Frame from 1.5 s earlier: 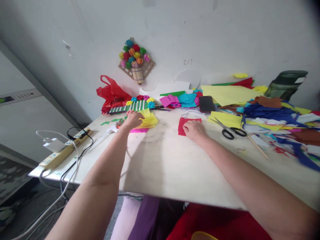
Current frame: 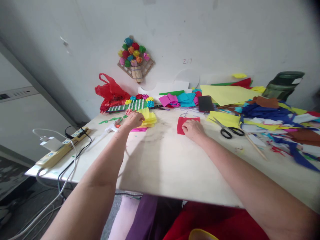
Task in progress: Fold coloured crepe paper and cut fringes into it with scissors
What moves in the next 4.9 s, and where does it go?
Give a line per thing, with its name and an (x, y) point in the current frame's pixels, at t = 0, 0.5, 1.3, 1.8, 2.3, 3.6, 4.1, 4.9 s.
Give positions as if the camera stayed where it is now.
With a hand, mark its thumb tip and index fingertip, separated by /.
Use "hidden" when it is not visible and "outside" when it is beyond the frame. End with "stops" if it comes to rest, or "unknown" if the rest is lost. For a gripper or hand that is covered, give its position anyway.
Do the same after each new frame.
red crepe paper sheet: (185, 125) (184, 125) (184, 124) (185, 126) (193, 126) (182, 123) (180, 121) (180, 121)
yellow crepe paper sheet: (225, 119) (225, 119) (225, 119) (225, 119) (225, 119) (217, 116) stops
black-handled scissors: (226, 129) (226, 129) (226, 129) (226, 129) (226, 129) (226, 129) (231, 130) (260, 129)
left hand: (140, 120)/(144, 121) (146, 123)/(147, 122) (139, 117)/(140, 118) (147, 115)/(144, 117) (195, 128)/(189, 120) (178, 120)/(173, 121) (175, 118)/(172, 117) (175, 118)/(173, 118)
right hand: (184, 127)/(183, 128) (184, 127)/(183, 129) (184, 127)/(183, 129) (191, 120)/(189, 119) (222, 113)/(218, 111) (225, 113)/(222, 113) (219, 123)/(221, 120) (219, 122)/(221, 118)

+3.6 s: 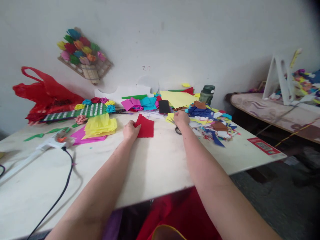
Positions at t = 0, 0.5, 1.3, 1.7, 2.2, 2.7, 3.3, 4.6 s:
red crepe paper sheet: (145, 127) (142, 125) (142, 126) (142, 126) (142, 126) (140, 124) (140, 123) (138, 129)
yellow crepe paper sheet: (171, 118) (172, 118) (172, 118) (173, 118) (172, 118) (169, 105) (153, 116) (145, 120)
black-handled scissors: (178, 129) (178, 129) (188, 127) (182, 127) stops
left hand: (140, 125)/(136, 126) (137, 123)/(135, 122) (137, 123)/(136, 123) (136, 122)/(136, 123) (137, 122)/(136, 123) (135, 121)/(135, 122) (136, 122)/(135, 120) (131, 116)/(141, 116)
right hand: (177, 115)/(175, 115) (174, 123)/(176, 121) (174, 122)/(175, 119) (179, 119)/(179, 113) (177, 119)/(177, 115) (173, 109)/(173, 110) (154, 115)/(155, 115) (154, 116)/(154, 117)

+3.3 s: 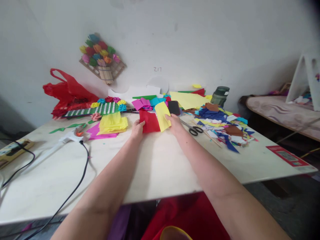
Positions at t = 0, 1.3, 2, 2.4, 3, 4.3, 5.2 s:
red crepe paper sheet: (150, 122) (148, 128) (145, 123) (145, 121) (143, 121) (145, 121) (142, 120)
yellow crepe paper sheet: (163, 116) (156, 120) (156, 121) (157, 121) (156, 121) (157, 121) (154, 121)
left hand: (146, 121)/(145, 120) (142, 115)/(152, 116) (150, 121)/(152, 119) (151, 121)/(152, 119) (149, 121)/(150, 119) (151, 121)/(152, 119) (148, 120)/(149, 118)

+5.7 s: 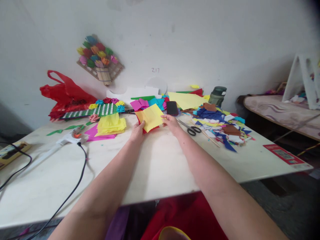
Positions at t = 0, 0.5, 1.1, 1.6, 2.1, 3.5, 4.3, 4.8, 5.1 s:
red crepe paper sheet: (139, 121) (139, 121) (138, 120) (140, 121) (138, 120) (155, 117) (141, 120) stops
yellow crepe paper sheet: (150, 118) (151, 119) (151, 118) (151, 120) (151, 119) (149, 123) (154, 121) stops
right hand: (162, 120)/(160, 117) (164, 120)/(161, 116) (162, 120)/(162, 113) (163, 120)/(162, 121) (165, 119)/(164, 120) (151, 126)/(154, 121) (164, 117)/(168, 124) (167, 119)/(167, 122) (167, 117)/(168, 121)

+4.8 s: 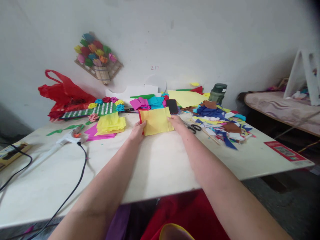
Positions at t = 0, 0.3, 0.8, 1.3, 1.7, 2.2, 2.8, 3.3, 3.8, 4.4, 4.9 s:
red crepe paper sheet: (141, 119) (140, 118) (141, 118) (144, 119) (143, 119) (148, 123) (151, 121) (150, 120) (144, 117) hidden hidden
yellow crepe paper sheet: (157, 121) (155, 120) (158, 122) (159, 124) (158, 124) (163, 112) (170, 107) (161, 113) (157, 117) (151, 119) (145, 120)
left hand: (147, 121)/(148, 118) (147, 121)/(149, 119) (148, 121)/(149, 119) (151, 122)/(152, 120) (150, 123)/(152, 120) (145, 118)/(148, 118) (149, 120)/(151, 117) (155, 123)/(156, 119) (149, 119)/(154, 118) (147, 119)/(150, 117) (141, 119)/(145, 115)
right hand: (167, 118)/(167, 120) (167, 115)/(168, 119) (169, 113)/(168, 119) (166, 115)/(166, 118) (168, 114)/(171, 120) (174, 111)/(174, 116) (170, 109)/(171, 114) (153, 119)/(156, 122) (151, 124)/(150, 120) (156, 123)/(152, 118) (156, 123)/(149, 120)

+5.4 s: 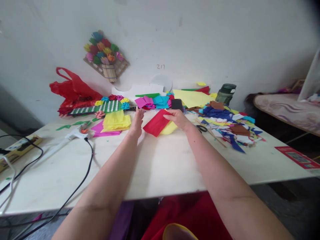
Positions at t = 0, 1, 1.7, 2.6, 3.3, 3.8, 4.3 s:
red crepe paper sheet: (157, 123) (156, 133) (158, 135) (156, 127) stops
yellow crepe paper sheet: (169, 127) (171, 142) (173, 140) (170, 128) (168, 122) (169, 125) (170, 126)
left hand: (136, 109)/(143, 109) (154, 122)/(157, 122) (158, 125)/(161, 125) (153, 119)/(151, 119) (150, 118)/(149, 119) (150, 118)/(150, 118) (154, 118)/(154, 118)
right hand: (163, 116)/(161, 116) (165, 127)/(165, 126) (168, 126)/(167, 125) (166, 122)/(166, 114) (169, 116)/(172, 106) (167, 123)/(163, 120) (162, 120)/(165, 121)

